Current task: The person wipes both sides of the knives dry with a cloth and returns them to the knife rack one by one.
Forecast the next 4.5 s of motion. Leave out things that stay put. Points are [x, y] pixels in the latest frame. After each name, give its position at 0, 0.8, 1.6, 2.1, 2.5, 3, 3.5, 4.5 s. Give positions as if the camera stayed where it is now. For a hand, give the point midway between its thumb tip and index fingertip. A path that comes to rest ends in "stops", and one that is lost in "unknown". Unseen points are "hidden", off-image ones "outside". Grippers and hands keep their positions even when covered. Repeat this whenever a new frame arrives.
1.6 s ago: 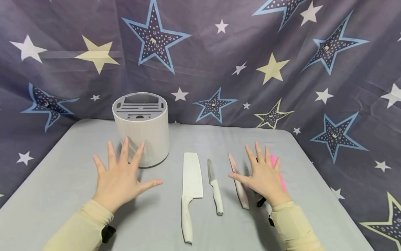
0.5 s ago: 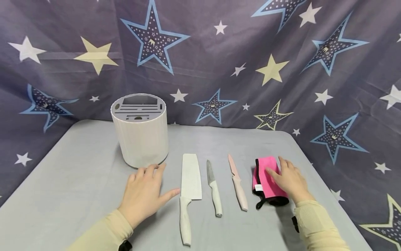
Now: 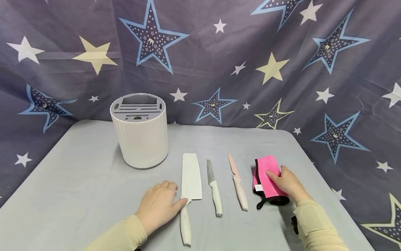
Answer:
white cleaver: [190, 191] [190, 191] [187, 189] [182, 188] [178, 181] [186, 174] [194, 170] [179, 162]
pink cloth with black trim: [269, 179] [268, 179] [268, 179] [266, 175] [264, 162] [248, 149] [217, 141] [193, 150]
left hand: [177, 195] [179, 210] [175, 205] [170, 197] [167, 190] [175, 183] [182, 179] [176, 166]
right hand: [268, 168] [264, 174] [263, 174] [262, 165] [263, 154] [249, 149] [217, 148] [189, 159]

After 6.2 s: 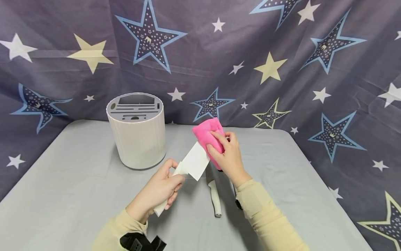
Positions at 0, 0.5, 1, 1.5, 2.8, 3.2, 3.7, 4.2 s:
pink cloth with black trim: [210, 139] [219, 134] [218, 139] [216, 142] [219, 141] [216, 144] [209, 149] [202, 156]
right hand: [205, 139] [213, 132] [211, 137] [209, 140] [213, 141] [210, 143] [202, 148] [195, 155]

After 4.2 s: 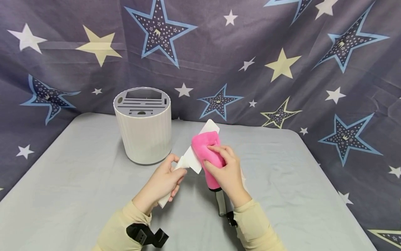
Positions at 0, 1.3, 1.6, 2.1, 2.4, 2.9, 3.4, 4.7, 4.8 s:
white cleaver: [192, 160] [190, 160] [194, 161] [196, 164] [198, 166] [202, 169] [201, 168] [193, 160] [193, 160]
pink cloth with black trim: [209, 155] [208, 160] [212, 156] [220, 153] [226, 151] [236, 148] [233, 149] [210, 157] [209, 157]
left hand: [180, 168] [181, 168] [181, 171] [182, 174] [182, 176] [185, 179] [185, 178] [182, 170] [182, 170]
right hand: [202, 153] [200, 157] [205, 154] [213, 149] [219, 147] [229, 144] [224, 146] [201, 157] [201, 158]

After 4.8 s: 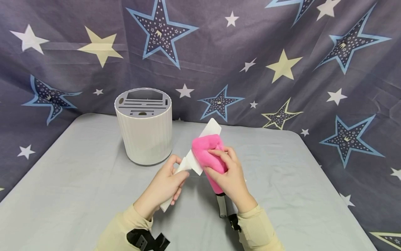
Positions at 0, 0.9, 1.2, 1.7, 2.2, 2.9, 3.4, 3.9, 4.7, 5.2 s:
white cleaver: [194, 161] [184, 160] [188, 152] [190, 148] [193, 146] [200, 151] [203, 152] stops
pink cloth with black trim: [210, 158] [206, 162] [210, 160] [223, 156] [219, 157] [213, 171] [212, 171] [215, 170] stops
left hand: [183, 171] [181, 168] [180, 165] [177, 159] [180, 157] [185, 160] [187, 161] stops
right hand: [201, 159] [203, 168] [207, 164] [220, 149] [217, 149] [211, 153] [220, 155] stops

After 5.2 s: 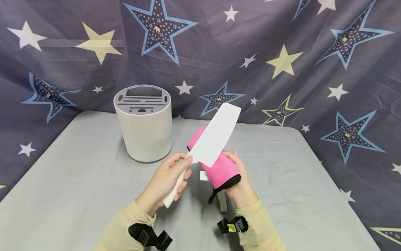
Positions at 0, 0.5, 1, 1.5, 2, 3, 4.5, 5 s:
white cleaver: [205, 151] [205, 153] [205, 155] [205, 157] [205, 161] [206, 158] [203, 148] [202, 147]
pink cloth with black trim: [217, 167] [223, 160] [230, 156] [235, 151] [244, 147] [238, 148] [216, 164] [217, 164]
left hand: [189, 160] [189, 162] [190, 163] [188, 165] [189, 168] [190, 167] [188, 160] [187, 160]
right hand: [222, 150] [218, 147] [224, 142] [229, 137] [237, 134] [232, 136] [208, 152] unknown

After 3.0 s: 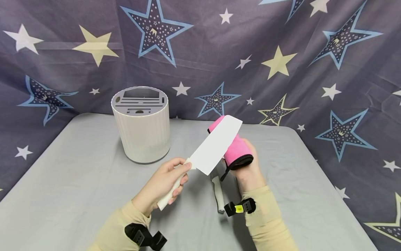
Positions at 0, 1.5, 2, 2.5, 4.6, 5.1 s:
white cleaver: [203, 158] [200, 148] [199, 147] [200, 150] [205, 163] [202, 161]
pink cloth with black trim: [235, 148] [214, 164] [214, 164] [215, 164] [245, 145] [245, 145]
right hand: [228, 136] [205, 152] unknown

